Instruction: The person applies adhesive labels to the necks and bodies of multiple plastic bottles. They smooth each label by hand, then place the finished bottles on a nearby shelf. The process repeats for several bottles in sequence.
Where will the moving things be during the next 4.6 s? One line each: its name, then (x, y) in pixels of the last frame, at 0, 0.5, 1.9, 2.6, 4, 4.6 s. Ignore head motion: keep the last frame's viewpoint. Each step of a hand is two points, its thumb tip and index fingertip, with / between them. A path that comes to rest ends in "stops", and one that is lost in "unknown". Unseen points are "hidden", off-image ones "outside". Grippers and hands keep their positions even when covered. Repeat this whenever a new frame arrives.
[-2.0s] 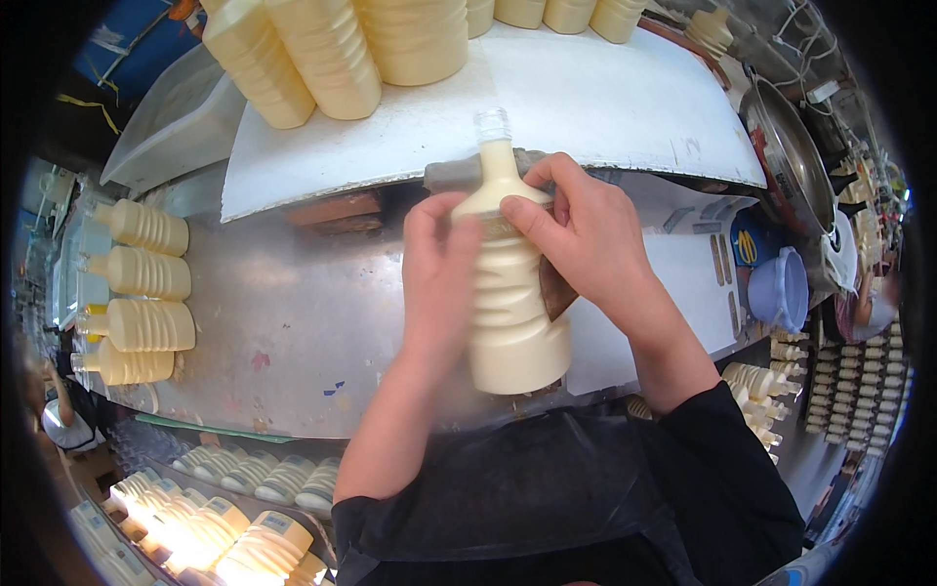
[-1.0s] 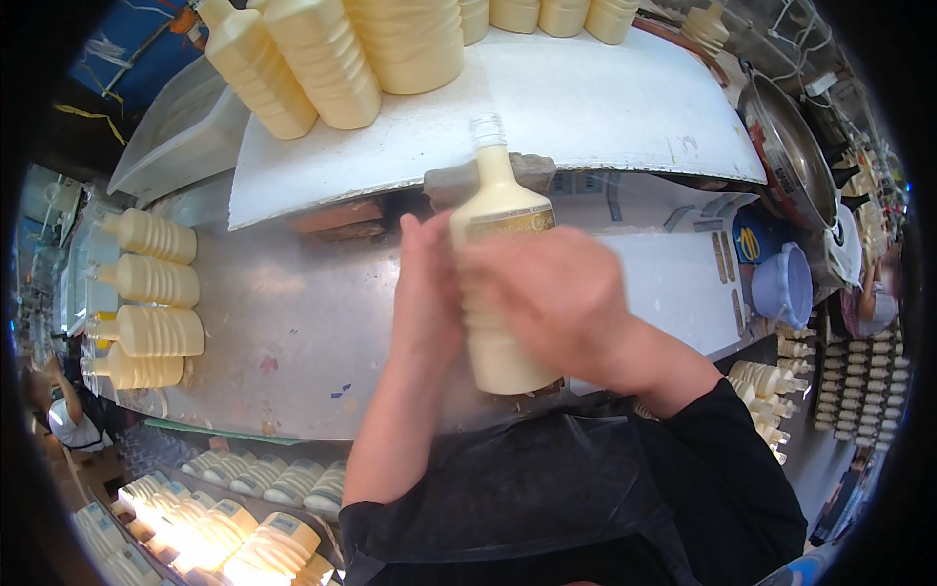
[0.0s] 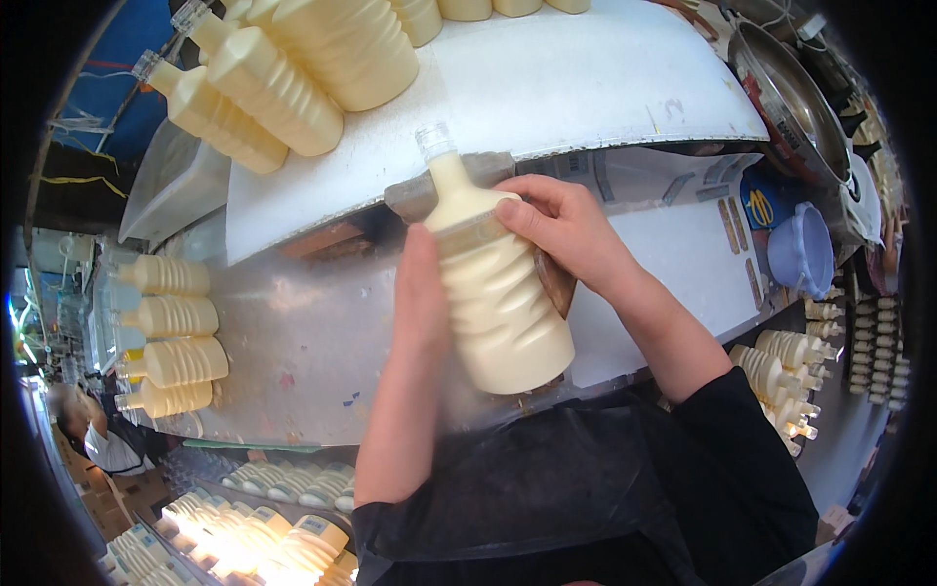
brown flat scraper: (556, 283) (568, 280) (404, 201) (472, 179) (454, 182) (518, 171)
gold strip label: (473, 231) (467, 232) hidden (447, 240) (470, 230) (473, 233)
left hand: (405, 223)/(452, 215) (400, 228)/(443, 214) (439, 270)/(396, 226) (424, 253)/(440, 229) (521, 288)/(456, 238) (427, 242)/(445, 223)
right hand: (497, 206)/(491, 198) (498, 208)/(494, 200) (445, 204)/(434, 163) (502, 180)/(499, 131) (476, 191)/(459, 147) (532, 177)/(533, 138)

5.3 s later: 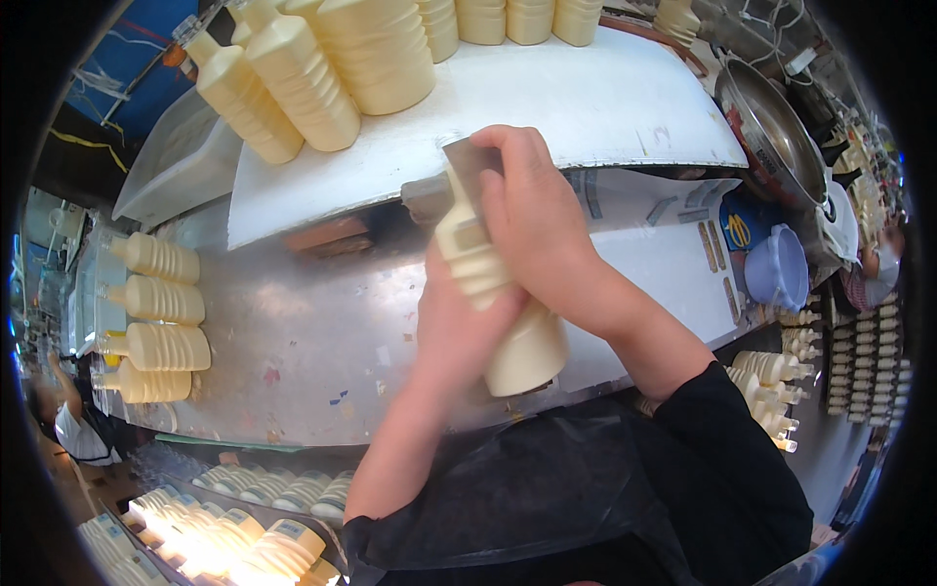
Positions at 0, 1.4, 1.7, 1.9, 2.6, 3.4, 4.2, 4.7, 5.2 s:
cream ribbed bottle: (492, 286) (469, 287) (469, 285) (470, 286) (464, 287) stops
brown flat scraper: (468, 173) (537, 180) (585, 252) (576, 238) (617, 257) (652, 275) (650, 285) (652, 306) (652, 347)
gold strip label: (467, 234) (453, 228) (454, 232) (452, 235) (446, 229) (443, 230) (443, 227) (440, 227) (447, 219)
pale blue label with gold crest: hidden (695, 213) (695, 213) (695, 213) (695, 213) hidden (680, 229) (673, 213) (665, 296)
left hand: (524, 280)/(463, 227) (462, 295)/(429, 245) (469, 323)/(416, 271) (469, 325)/(417, 275) (456, 322)/(411, 271) (450, 323)/(410, 269) (452, 319)/(410, 269) (447, 319)/(407, 270) (452, 310)/(408, 265)
right hand: (490, 175)/(486, 144) (552, 194)/(558, 153) (587, 204)/(586, 205) (576, 196)/(577, 197) (596, 225)/(592, 216) (676, 234)/(675, 224) (671, 243)/(665, 231) (665, 265)/(660, 242) (640, 358)/(651, 327)

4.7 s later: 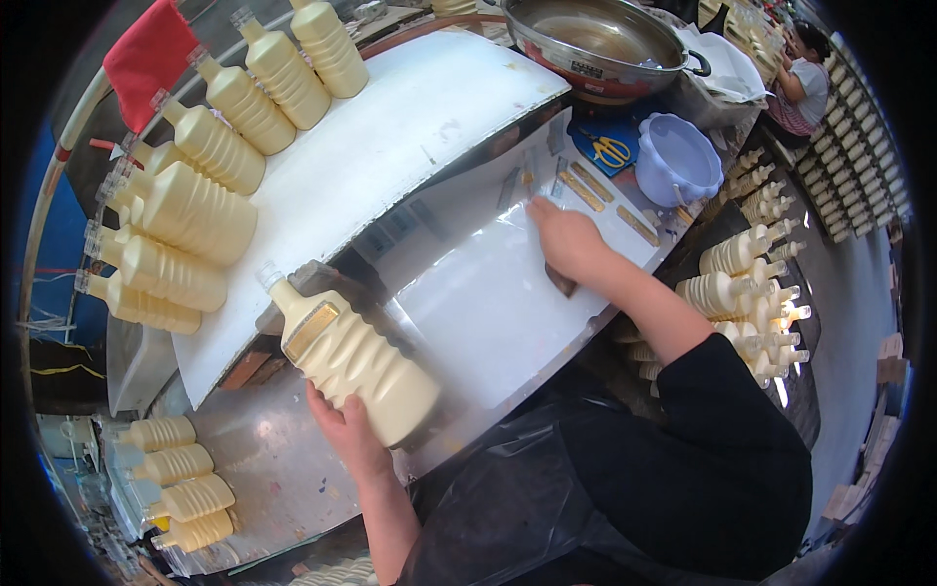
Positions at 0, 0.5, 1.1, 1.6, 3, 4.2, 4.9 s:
brown flat scraper: (561, 278) (573, 321) (588, 385) (524, 445) (490, 406) stops
pale blue label with gold crest: (527, 183) (545, 274) (544, 346) (445, 405) (390, 409) (401, 401) (400, 403)
left hand: (353, 397)/(312, 370) (349, 390)/(309, 367) (452, 410)/(424, 388) (446, 391)/(431, 377) (371, 419)/(372, 421) (384, 411)/(353, 397) (377, 414)/(350, 397)
right hand: (552, 234)/(538, 214) (562, 339)/(557, 305) (543, 345)/(543, 346) (463, 392)/(434, 378) (418, 379)/(428, 373) (421, 376)/(415, 346) (423, 374)/(413, 347)

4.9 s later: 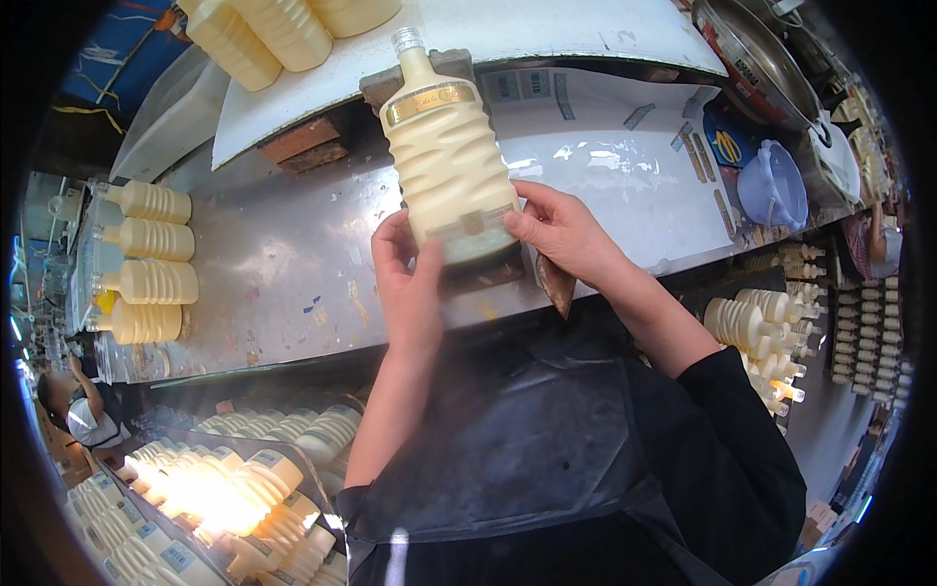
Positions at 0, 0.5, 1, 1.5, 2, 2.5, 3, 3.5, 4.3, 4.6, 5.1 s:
brown flat scraper: (553, 283) (554, 281) (557, 283) (563, 281) (556, 284) (578, 266) (581, 263) (571, 297) (551, 287) (563, 246) (443, 280)
pale blue label with gold crest: (471, 231) (472, 232) (474, 231) (472, 233) (473, 232) (482, 228) (496, 223) (458, 239) (471, 235) (474, 233) (475, 228)
left hand: (435, 236)/(408, 210) (436, 236)/(409, 211) (436, 238)/(410, 213) (419, 242)/(407, 212) (435, 244)/(410, 211) (473, 263)/(416, 210) (484, 253)/(424, 204) (447, 266)/(402, 216) (430, 242)/(408, 211) (430, 239)/(409, 211) (416, 235)/(414, 208)
right hand: (503, 218)/(496, 194) (501, 219)/(495, 196) (502, 218)/(495, 196) (511, 212)/(502, 189) (505, 219)/(501, 187) (538, 193)/(519, 190) (544, 190)/(517, 197) (539, 230)/(505, 198) (507, 218)/(491, 195) (544, 188)/(524, 186) (500, 279)/(483, 268)

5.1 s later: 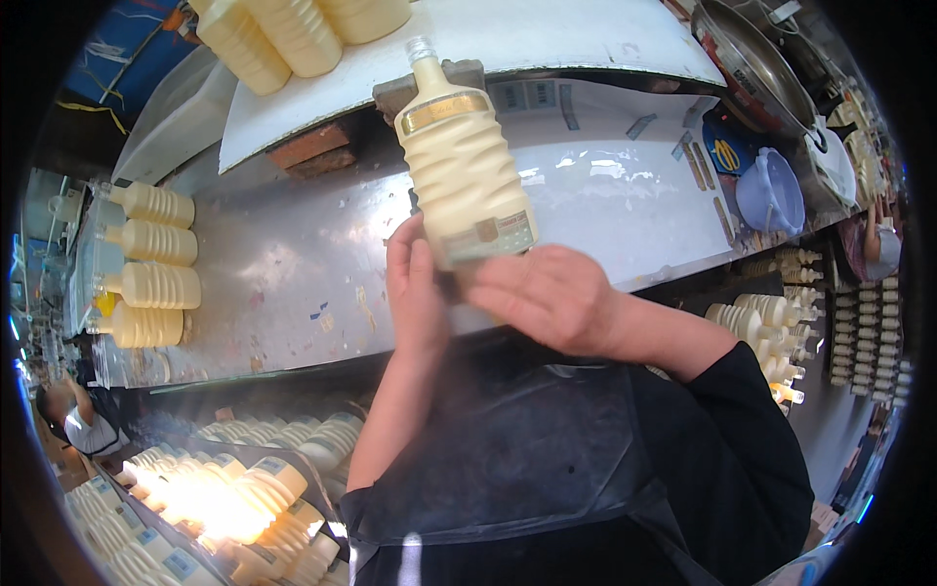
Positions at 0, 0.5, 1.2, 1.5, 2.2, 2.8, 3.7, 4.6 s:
brown flat scraper: (457, 286) (548, 237) hidden hidden (529, 251) (539, 250) (496, 268) (550, 243)
pale blue label with gold crest: (486, 236) (486, 241) (510, 227) (518, 226) (496, 235) (482, 242) hidden (486, 244)
left hand: (426, 242)/(423, 215) (443, 240)/(413, 211) (485, 256)/(437, 210) (489, 250)/(446, 206) (497, 259)/(449, 208) (477, 270)/(426, 216) (444, 226)/(410, 201) (436, 238)/(420, 210)
right hand: (512, 285)/(497, 275) (553, 232)/(555, 201) (524, 295)/(509, 278) (524, 297)/(501, 283) (542, 232)/(548, 206) (546, 228)/(544, 209) (514, 243)/(513, 219) (560, 223)/(557, 208)

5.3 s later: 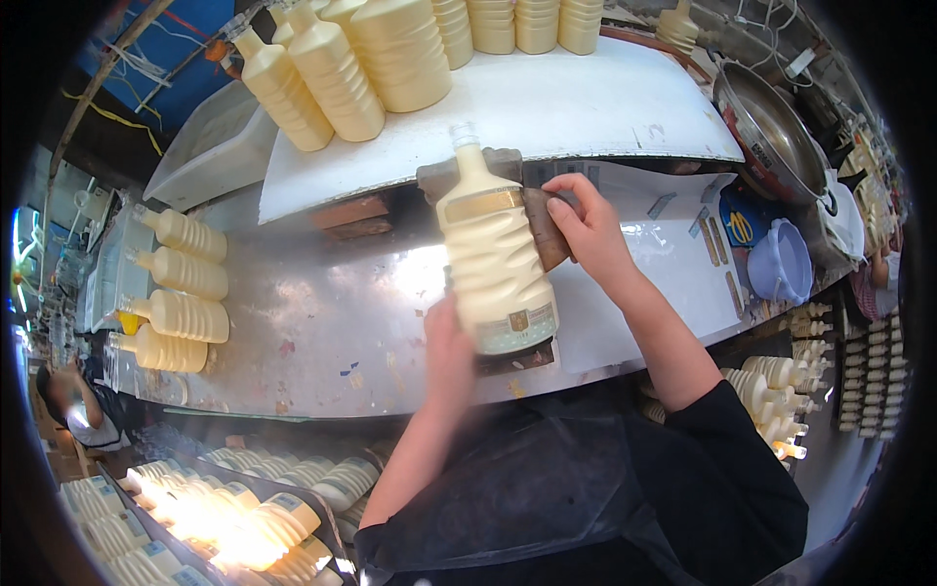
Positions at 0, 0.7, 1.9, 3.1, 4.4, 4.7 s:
cream ribbed bottle: (492, 255) (489, 258) (480, 294) (240, 200) stops
cream ribbed bottle: (189, 234) (189, 234) (189, 234) (189, 234) (438, 272) (479, 254)
brown flat scraper: (546, 226) (481, 204) (588, 319) (622, 273) (541, 346) (557, 311)
left hand: (476, 328)/(457, 290) (499, 344)/(475, 300) (460, 271)/(426, 252) (192, 175)/(167, 191) (341, 165)/(362, 138) (480, 241)/(423, 189)
right hand: (551, 202)/(546, 194) (512, 221)/(496, 206) (549, 315)/(516, 236) (593, 241)/(583, 237) (488, 311)/(479, 238) (507, 267)/(506, 239)

